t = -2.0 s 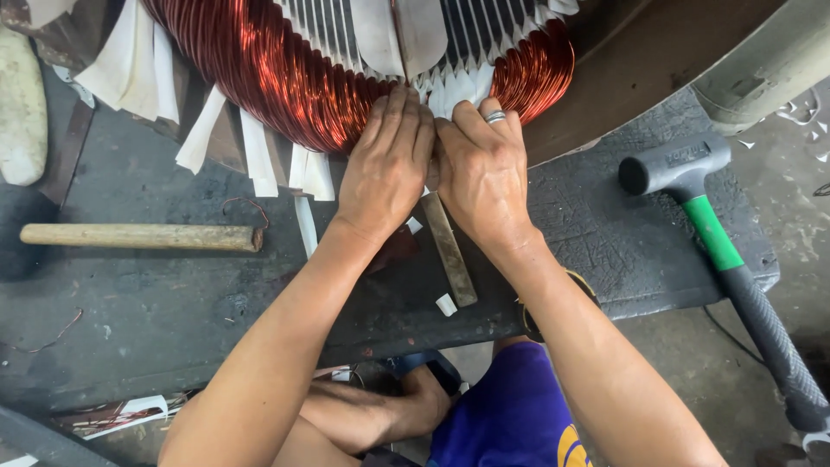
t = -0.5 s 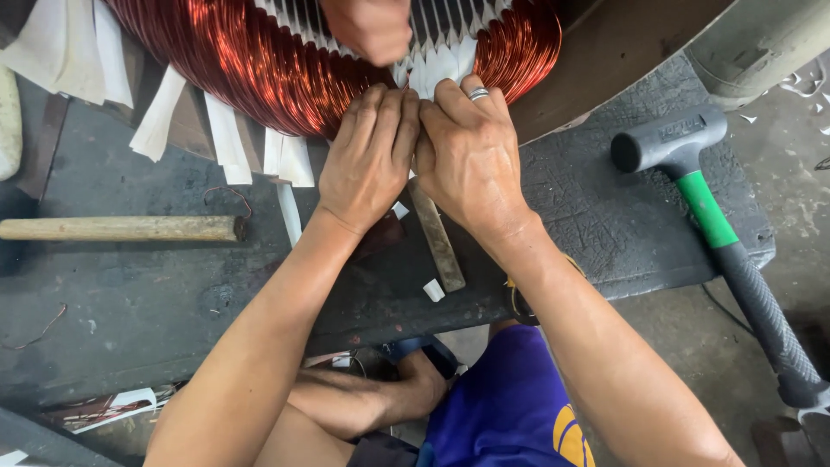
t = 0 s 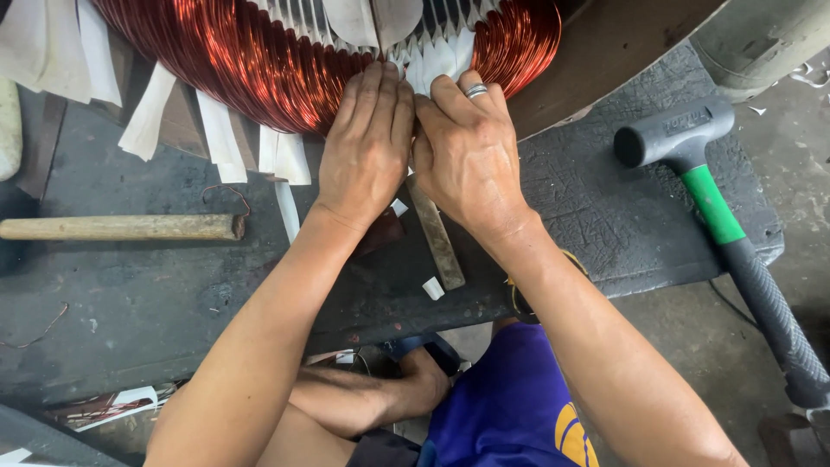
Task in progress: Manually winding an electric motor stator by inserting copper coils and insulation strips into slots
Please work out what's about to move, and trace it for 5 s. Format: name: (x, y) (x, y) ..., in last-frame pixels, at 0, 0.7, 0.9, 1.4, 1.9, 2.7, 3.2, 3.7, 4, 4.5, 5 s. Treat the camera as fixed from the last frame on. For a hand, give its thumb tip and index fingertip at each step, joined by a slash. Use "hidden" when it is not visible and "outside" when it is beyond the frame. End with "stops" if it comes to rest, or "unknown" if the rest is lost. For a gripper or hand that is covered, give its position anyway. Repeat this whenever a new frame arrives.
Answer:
wide white guide paper: (350, 19) (350, 19) (350, 19) (350, 19) (350, 19) (350, 19) (350, 19) (350, 19) outside (754, 162) (540, 167)
wide white guide paper: (399, 18) (399, 18) (399, 18) (399, 18) (399, 18) (386, 32) outside outside outside (796, 154) (555, 147)
left hand: (398, 106)/(406, 84) (400, 108)/(407, 87) (398, 112)/(404, 103) (395, 106)/(393, 82) (381, 110)/(389, 91) (392, 117)/(399, 99) (391, 117)/(400, 97) (396, 120)/(405, 105) (400, 122)/(407, 95) (403, 117)/(405, 102) (395, 102)/(395, 112)
right hand: (430, 122)/(424, 120) (430, 121)/(422, 113) (430, 124)/(427, 126) (425, 113)/(422, 104) (431, 27)/(416, 13) (431, 2)/(406, 27) outside/(395, 19) (349, 69)/(376, 23) (394, 12)/(433, 17) (621, 43)/(617, 95) (533, 199)/(567, 184)

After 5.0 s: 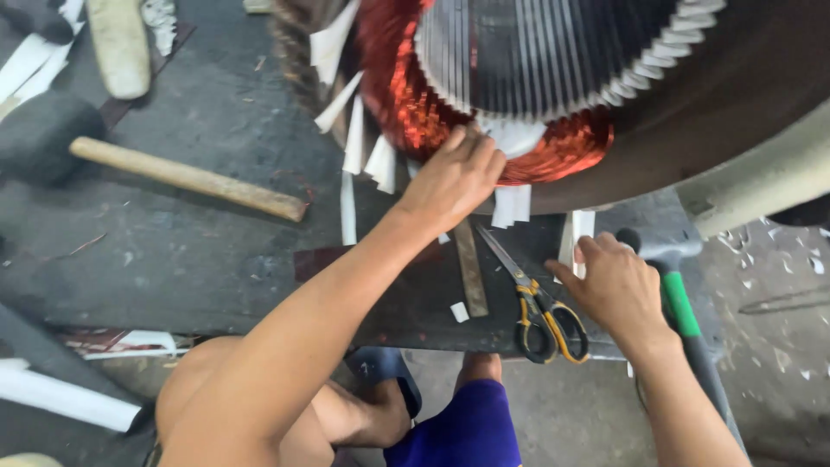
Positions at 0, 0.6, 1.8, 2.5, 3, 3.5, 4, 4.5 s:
wide white guide paper: (568, 243) (560, 258) stops
wide white guide paper: (585, 231) (584, 263) stops
narrow white insulation strip: (348, 209) (348, 209) (554, 171) (503, 109) (488, 121) stops
right hand: (558, 266)/(585, 262) (436, 317)/(395, 293) (567, 190)/(560, 165) (517, 109)/(510, 124) (493, 114)/(502, 138) (492, 122)/(494, 142) (494, 120)/(504, 131) (491, 118)/(503, 135)

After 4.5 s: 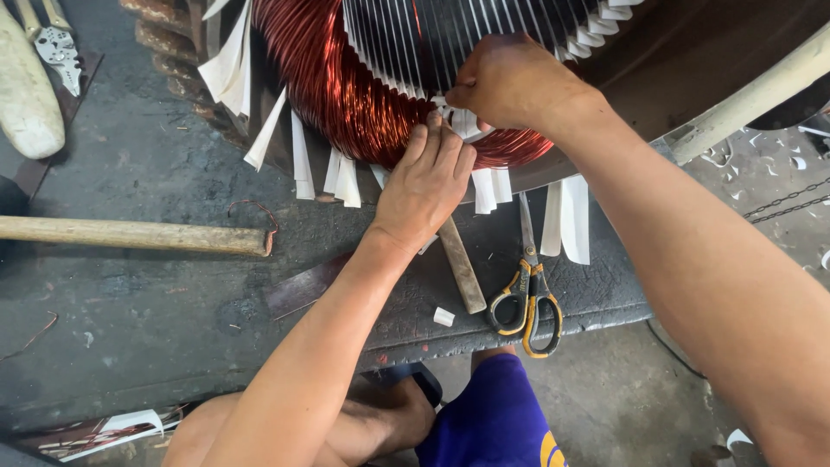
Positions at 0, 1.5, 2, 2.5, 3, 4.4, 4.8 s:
narrow white insulation strip: (444, 102) (478, 149) (469, 144) (469, 149) (454, 147) (450, 150) hidden
left hand: (449, 151)/(454, 152) (452, 159)/(462, 141) (454, 155)/(458, 138) (453, 157)/(456, 142) (452, 168)/(451, 144) (430, 133)/(430, 113) (433, 78)/(435, 88)
right hand: (446, 93)/(463, 109) (429, 98)/(445, 101) (429, 101)/(439, 106) (434, 94)/(439, 100) (429, 99)/(438, 105) (461, 150)/(467, 154) (473, 143)/(472, 148)

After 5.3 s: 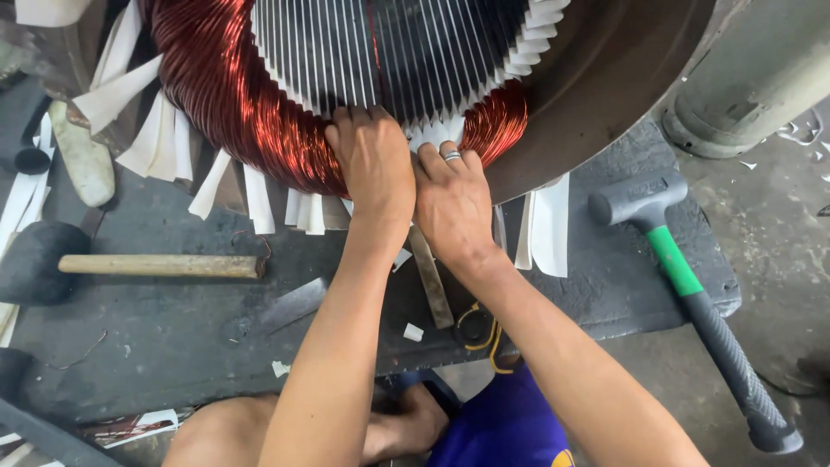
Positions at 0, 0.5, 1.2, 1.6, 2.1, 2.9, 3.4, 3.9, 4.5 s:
left hand: (377, 120)/(378, 122) (398, 125)/(382, 130) (392, 133)/(380, 138) (393, 134)/(380, 137) (396, 136)/(383, 140) (387, 187)/(399, 151) (387, 195)/(398, 153) stops
right hand: (415, 170)/(416, 173) (417, 173)/(413, 179) (422, 167)/(417, 177) (422, 170)/(417, 181) (421, 169)/(417, 182) (404, 172)/(413, 177) (400, 178)/(410, 172) stops

